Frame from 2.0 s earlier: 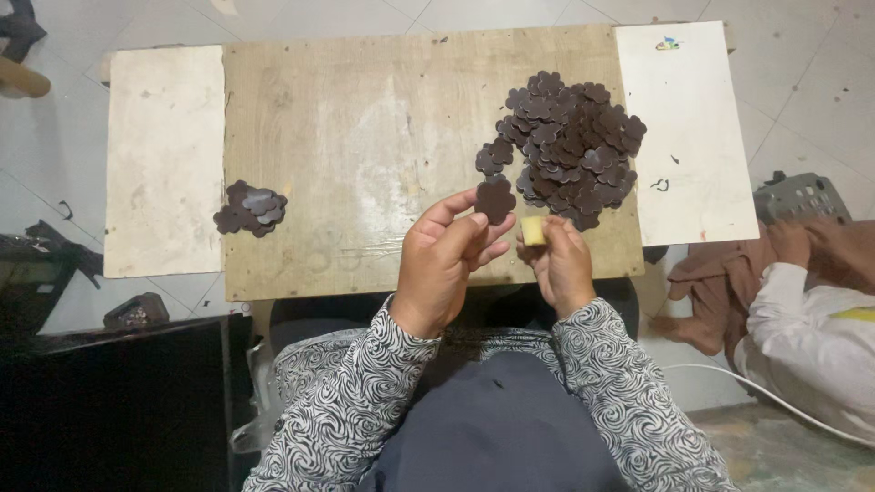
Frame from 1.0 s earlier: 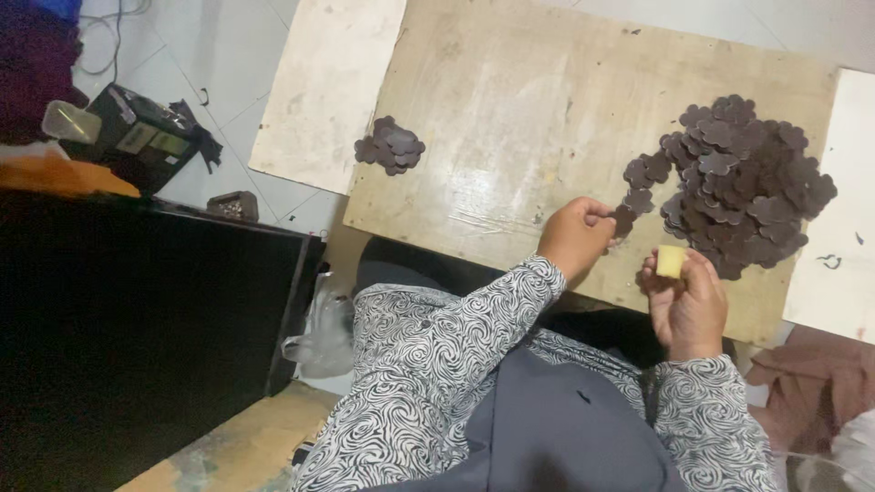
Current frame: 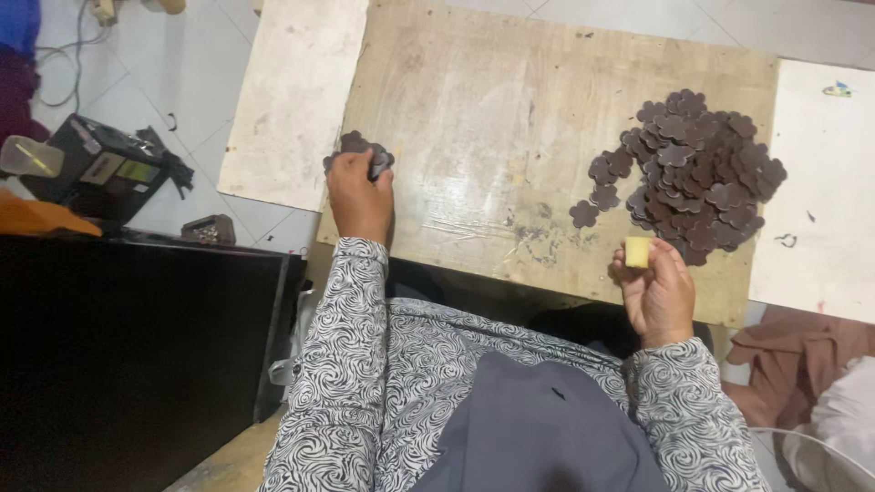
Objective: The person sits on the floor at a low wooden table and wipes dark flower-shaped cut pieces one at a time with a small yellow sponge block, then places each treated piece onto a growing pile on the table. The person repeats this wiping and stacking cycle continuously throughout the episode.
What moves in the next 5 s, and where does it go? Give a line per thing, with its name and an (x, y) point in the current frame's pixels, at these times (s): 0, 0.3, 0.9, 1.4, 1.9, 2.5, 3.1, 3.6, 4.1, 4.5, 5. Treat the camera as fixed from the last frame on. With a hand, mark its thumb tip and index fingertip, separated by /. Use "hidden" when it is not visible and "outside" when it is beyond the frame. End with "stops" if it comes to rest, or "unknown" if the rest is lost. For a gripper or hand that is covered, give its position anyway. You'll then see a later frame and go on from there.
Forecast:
dark brown flower-shaped piece: (377, 160) (375, 157) (504, 237) (529, 251) (526, 253) (524, 257) (523, 258) (522, 257) (524, 259) (526, 258) (521, 231)
left hand: (389, 174)/(372, 150) (382, 162)/(364, 143) (483, 230)/(509, 213) (499, 249)/(527, 221) (504, 266)/(523, 223) (503, 273)/(522, 228) (505, 268)/(521, 221) (506, 266)/(518, 214) (506, 270)/(523, 220) (508, 271)/(528, 221) (505, 231)/(514, 218)

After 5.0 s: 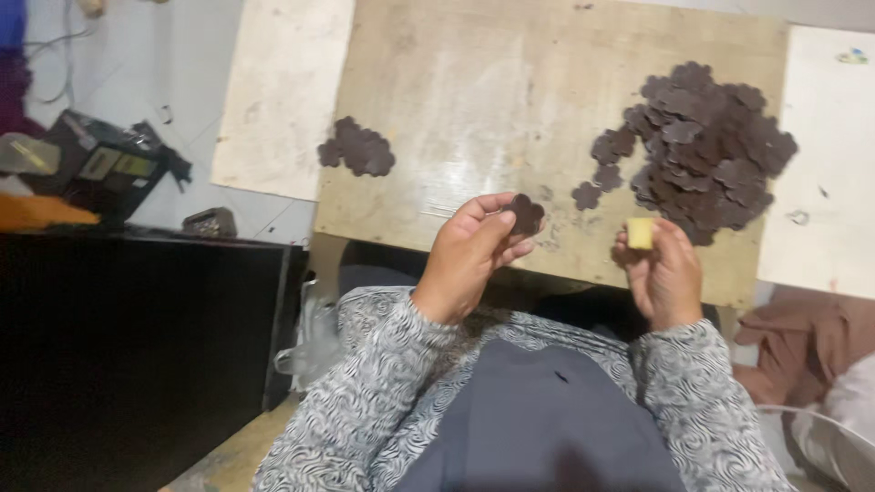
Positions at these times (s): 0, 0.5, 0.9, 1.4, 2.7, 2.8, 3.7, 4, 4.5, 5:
small yellow sponge block: (640, 234) (647, 233) (648, 232) (639, 235) (632, 235) (630, 235) (645, 243) (629, 258) (599, 274) (644, 275)
dark brown flower-shaped piece: (587, 195) (587, 195) (587, 195) (587, 195) (587, 195) (587, 195) (615, 222) (600, 237) (576, 233) (566, 245)
dark brown flower-shaped piece: (522, 215) (357, 159) hidden hidden hidden hidden hidden hidden hidden hidden
dark brown flower-shaped piece: hidden hidden (382, 158) (430, 184) hidden hidden hidden hidden hidden hidden
left hand: (506, 215)/(514, 202) (356, 160)/(351, 151) (399, 173)/(376, 151) (424, 195)/(421, 196) (483, 182)/(474, 165) (545, 198)/(532, 181) (584, 229)/(591, 212) (593, 224)/(618, 207) (552, 207)/(615, 207) (522, 171)/(641, 227)
right hand: (655, 228)/(656, 218) (664, 230)/(662, 220) (664, 229)/(664, 219) (657, 230)/(656, 222) (649, 232)/(647, 222) (647, 230)/(644, 222) (662, 250)/(659, 232) (619, 274)/(643, 251) (577, 287)/(601, 262) (639, 298)/(647, 254)

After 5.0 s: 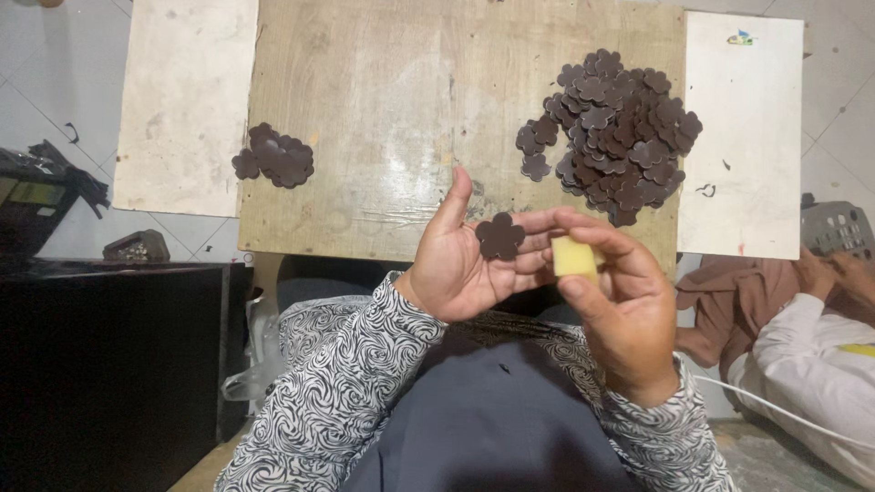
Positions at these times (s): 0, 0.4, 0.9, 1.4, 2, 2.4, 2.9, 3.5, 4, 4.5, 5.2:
small yellow sponge block: (574, 258) (588, 249) (528, 240) (536, 213) (545, 207) (547, 210) (552, 218) (557, 226) (538, 220) (513, 229) (538, 221)
dark brown flower-shaped piece: (499, 236) (495, 229) (510, 223) (524, 241) (521, 235) (517, 230) (521, 231) (517, 225) (520, 224) (511, 212) (503, 208)
left hand: (453, 166)/(570, 212) (462, 169)/(561, 187) (500, 230)/(546, 201) (516, 244)/(547, 224) (512, 237)/(542, 214) (509, 236)/(537, 206) (514, 239)/(535, 192) (503, 224)/(535, 205) (510, 221)/(528, 214) (498, 211)/(522, 211) (486, 207)/(512, 199)
right hand: (571, 281)/(575, 238) (600, 260)/(601, 223) (532, 252)/(532, 231) (546, 225)/(547, 213) (544, 222)/(545, 210) (544, 223)/(548, 215) (545, 223)/(552, 216) (575, 222)/(575, 209) (548, 229)/(554, 214) (524, 238)/(519, 222) (550, 236)/(544, 218)

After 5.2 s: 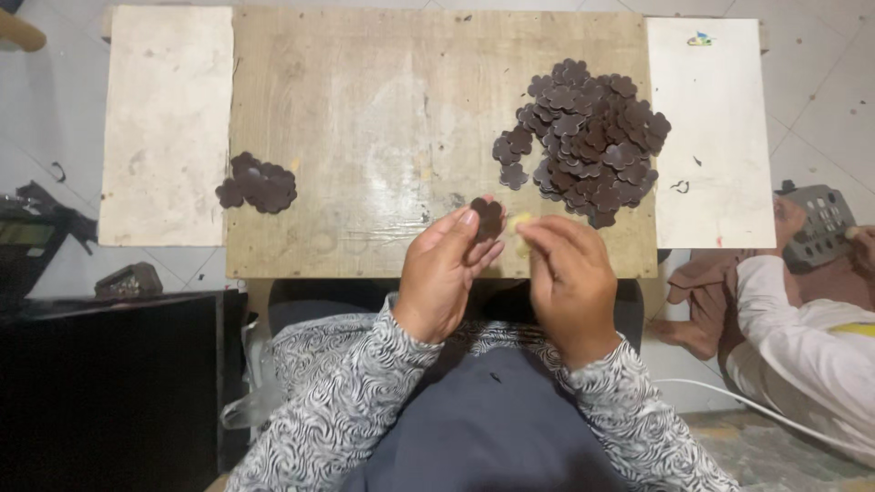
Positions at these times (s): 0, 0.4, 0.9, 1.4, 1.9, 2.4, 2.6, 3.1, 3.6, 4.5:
small yellow sponge block: (520, 228) (504, 240) (538, 228) (516, 225) (530, 222) (505, 234) (524, 224) (509, 224) (516, 224) (529, 225)
dark brown flower-shaped piece: (485, 217) (485, 216) (489, 220) (500, 235) (510, 248) (496, 238) (502, 231) (506, 245) (502, 245) (495, 228)
left hand: (469, 217)/(494, 208) (465, 217)/(487, 205) (485, 227)/(500, 207) (497, 247)/(511, 232) (504, 259)/(515, 244) (502, 252)/(506, 247) (496, 242)/(498, 239) (500, 255)/(511, 242) (497, 249)/(514, 234) (483, 237)/(488, 231)
right hand: (533, 242)/(524, 225) (519, 251)/(511, 236) (550, 230)/(544, 211) (528, 228)/(527, 217) (544, 220)/(543, 208) (514, 245)/(512, 231) (529, 233)/(529, 221) (520, 234)/(514, 218) (527, 233)/(525, 217) (533, 237)/(533, 220)

